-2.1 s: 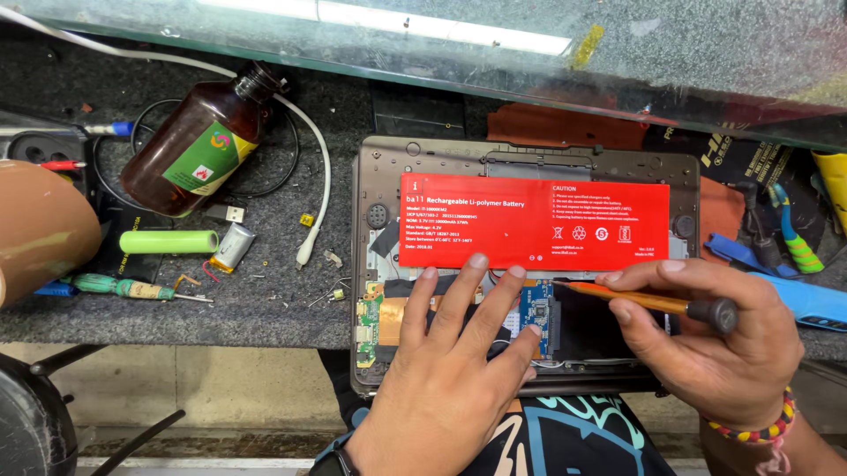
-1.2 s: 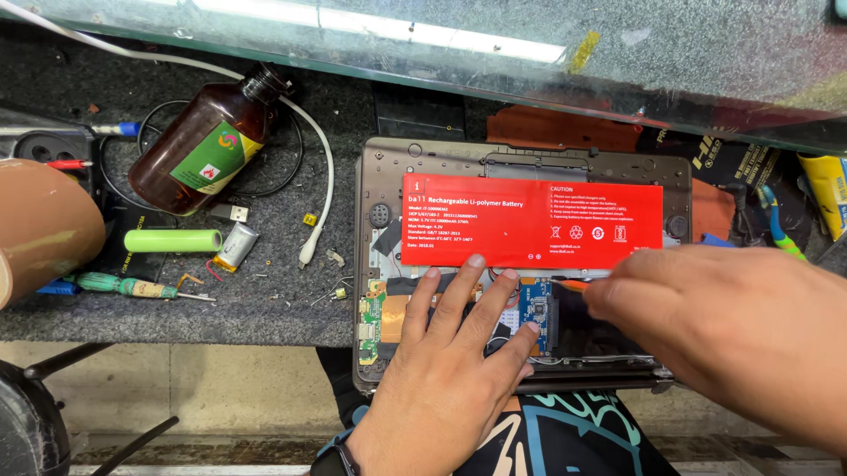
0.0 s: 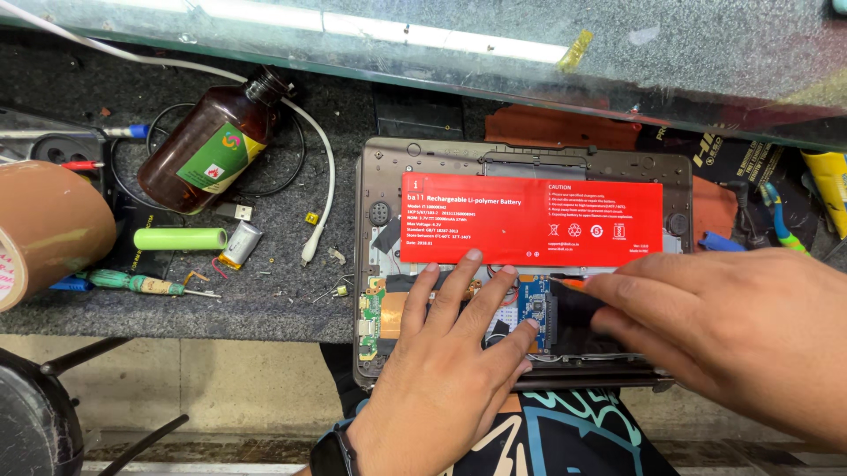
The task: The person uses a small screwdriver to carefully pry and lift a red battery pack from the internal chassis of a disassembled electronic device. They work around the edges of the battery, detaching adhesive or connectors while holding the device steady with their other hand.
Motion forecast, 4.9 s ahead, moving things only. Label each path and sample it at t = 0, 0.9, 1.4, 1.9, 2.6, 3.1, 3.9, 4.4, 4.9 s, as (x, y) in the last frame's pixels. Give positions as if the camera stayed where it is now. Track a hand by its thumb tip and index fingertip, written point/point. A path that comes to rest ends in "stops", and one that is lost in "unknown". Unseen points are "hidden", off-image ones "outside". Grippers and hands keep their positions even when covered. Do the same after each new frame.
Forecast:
orange screwdriver with black cap: (574, 284) (596, 339) (665, 317) (732, 361) (766, 301) (763, 274) (768, 274) (782, 275) (755, 327)
left hand: (526, 374)/(528, 328) (520, 341)/(528, 318) (475, 203)/(488, 173) (507, 74)/(515, 36) (540, 374)/(536, 323) (523, 369)/(524, 319) (524, 358)/(526, 320) (535, 374)/(543, 320) (521, 372)/(542, 324)
right hand: (614, 336)/(598, 285) (646, 377)/(635, 344) (703, 341)/(706, 307) (755, 346)/(772, 324) (761, 308)/(778, 292) (752, 273)/(780, 261) (763, 274)/(793, 257) (776, 271)/(804, 264) (753, 326)/(781, 320)

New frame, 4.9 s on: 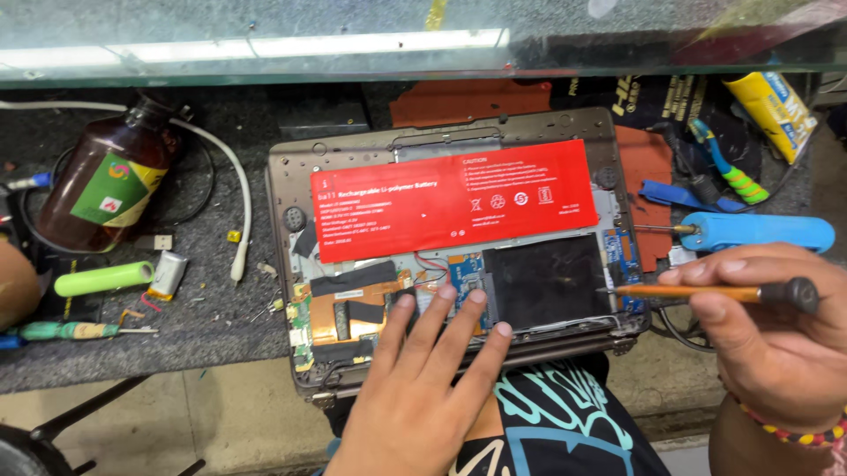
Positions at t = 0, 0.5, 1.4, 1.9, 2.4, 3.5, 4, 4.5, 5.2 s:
orange screwdriver with black cap: (712, 292) (598, 348) (573, 353) (566, 358) (512, 348) (518, 339) (508, 344) (507, 344) (517, 339)
left hand: (485, 381)/(498, 328) (383, 421)/(339, 339) (491, 415)/(459, 321) (485, 405)/(460, 317) (486, 402)/(461, 318) (485, 401)/(460, 317) (482, 394)/(454, 318) (470, 371)/(465, 324) (497, 388)/(472, 308)
right hand: (709, 292)/(735, 281) (583, 341)/(602, 314) (553, 355)/(574, 323) (549, 370)/(558, 323) (571, 411)/(535, 381) (592, 387)/(547, 333) (584, 396)/(530, 337) (579, 390)/(524, 339) (581, 395)/(530, 334)

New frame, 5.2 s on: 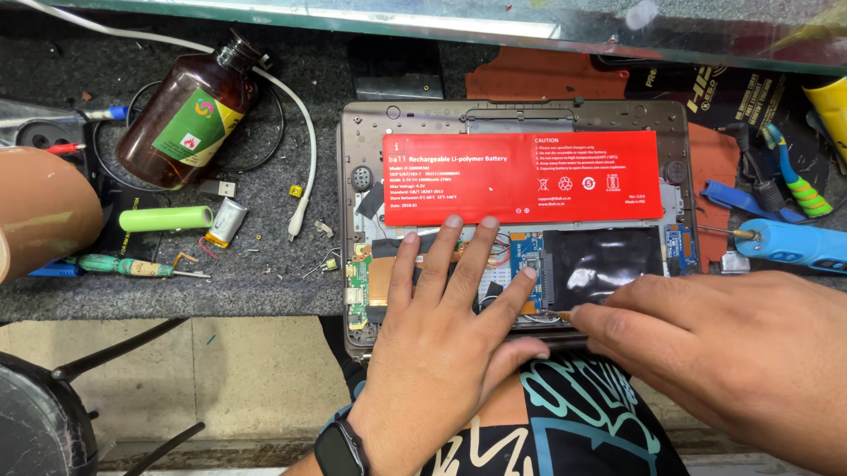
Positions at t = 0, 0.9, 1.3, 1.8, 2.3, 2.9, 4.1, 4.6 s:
orange screwdriver with black cap: (564, 315) (583, 321) (580, 318) (582, 314) (580, 315) (563, 317) (564, 314) (609, 315)
left hand: (545, 357)/(527, 276) (549, 359)/(529, 280) (547, 358)/(528, 279) (553, 369)/(529, 279) (553, 368)/(530, 278) (524, 372)/(530, 278) (516, 352)/(542, 272) (515, 354)/(542, 273)
right hand: (626, 375)/(578, 310) (658, 373)/(608, 335) (635, 363)/(605, 327) (624, 357)/(608, 323) (630, 366)/(606, 329) (623, 373)/(580, 339) (635, 366)/(589, 327) (604, 342)/(580, 304)

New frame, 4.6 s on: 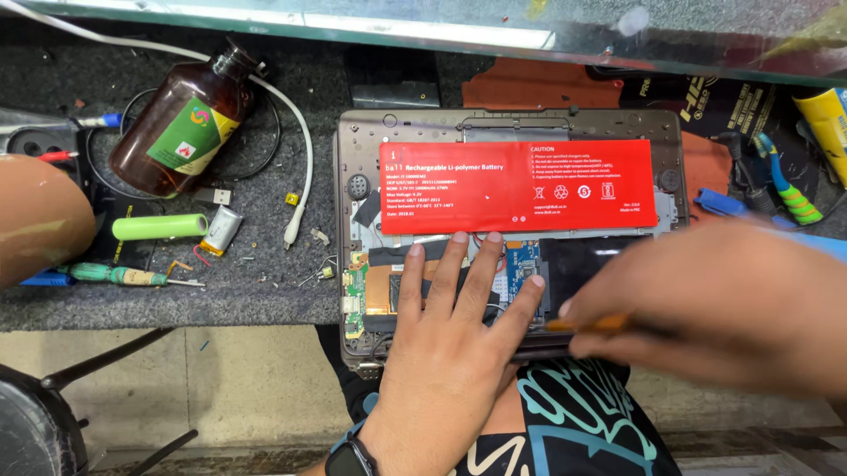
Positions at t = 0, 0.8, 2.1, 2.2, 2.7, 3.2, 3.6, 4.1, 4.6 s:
orange screwdriver with black cap: (603, 324) (767, 30) (566, 350) (583, 355) (705, 408) (680, 419) (682, 421) (647, 318) (623, 263)
left hand: (510, 363)/(536, 283) (512, 366)/(536, 283) (521, 338)/(513, 314) (522, 344)/(516, 323) (541, 397)/(540, 379) (542, 396)/(545, 378) (544, 393)/(546, 376) (556, 348)/(530, 272) (579, 338)/(529, 245)
right hand: (598, 352)/(575, 313) (741, 38)/(735, 14) (576, 366)/(536, 318) (586, 368)/(547, 320) (768, 421)/(760, 398) (735, 432)/(733, 412) (720, 436)/(732, 418) (622, 327)/(628, 300) (591, 271)/(598, 252)

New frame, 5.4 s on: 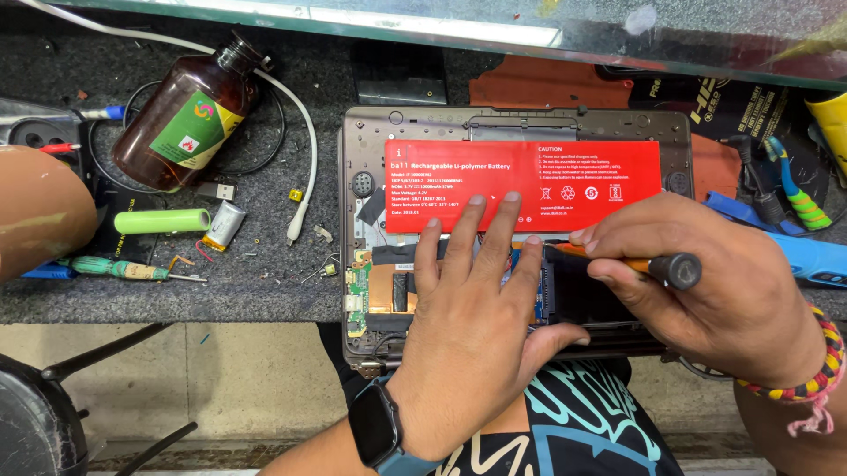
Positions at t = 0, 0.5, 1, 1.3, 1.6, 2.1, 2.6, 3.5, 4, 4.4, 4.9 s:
orange screwdriver with black cap: (629, 260) (612, 238) (585, 236) (599, 231) (595, 237) (569, 240) (568, 241) (560, 243) (589, 244) (597, 245) (735, 24)
left hand: (580, 342)/(533, 244) (549, 385)/(527, 318) outside outside outside outside (589, 365)/(587, 301) (586, 365)/(578, 305) (585, 366)/(577, 306) (586, 364)/(578, 305) (574, 384)/(577, 313)
right hand: (594, 271)/(605, 248) (592, 258)/(622, 227) (586, 263)/(605, 231) (585, 268)/(595, 223) (585, 274)/(589, 235) (581, 271)/(604, 232) (585, 272)/(595, 235) (584, 280)/(588, 247) (581, 269)/(594, 235) (588, 271)/(592, 235) (677, 52)/(675, 38)

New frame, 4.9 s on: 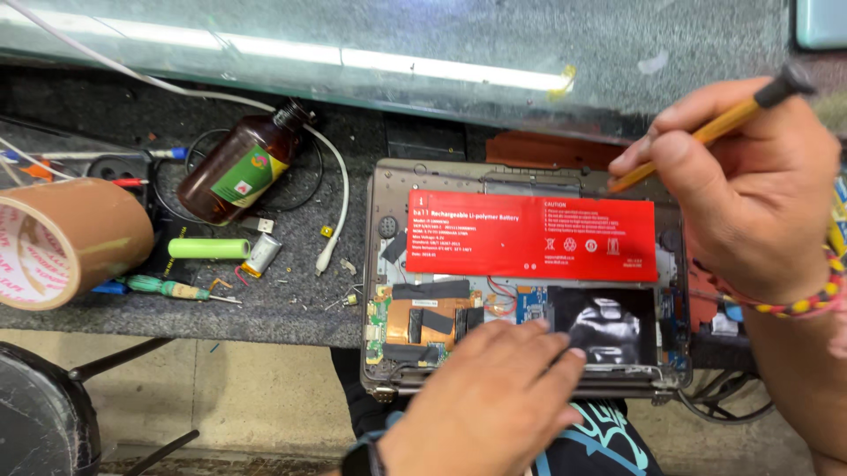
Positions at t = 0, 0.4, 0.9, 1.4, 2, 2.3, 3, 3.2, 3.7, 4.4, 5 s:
orange screwdriver with black cap: (708, 132) (567, 105) (689, 78) (564, 103) (506, 311) (506, 311) (599, 280) (565, 284) (564, 284) (484, 296) hidden
left hand: (568, 425)/(573, 359) (386, 282)/(381, 268) (380, 271)/(371, 257) (376, 273)/(368, 260) (381, 273)/(373, 261) (381, 274)/(376, 261) (403, 289)/(390, 266) (419, 311)/(411, 279) (426, 329)/(419, 308) stops
right hand: (660, 149)/(659, 136) (540, 109)/(547, 90) (699, 54)/(643, 86) (545, 108)/(544, 89) (517, 314)/(492, 289) (517, 307)/(486, 285) (566, 298)/(556, 274) (541, 304)/(545, 274) (538, 300)/(547, 276) (533, 343)/(505, 309) (534, 341)/(507, 312)

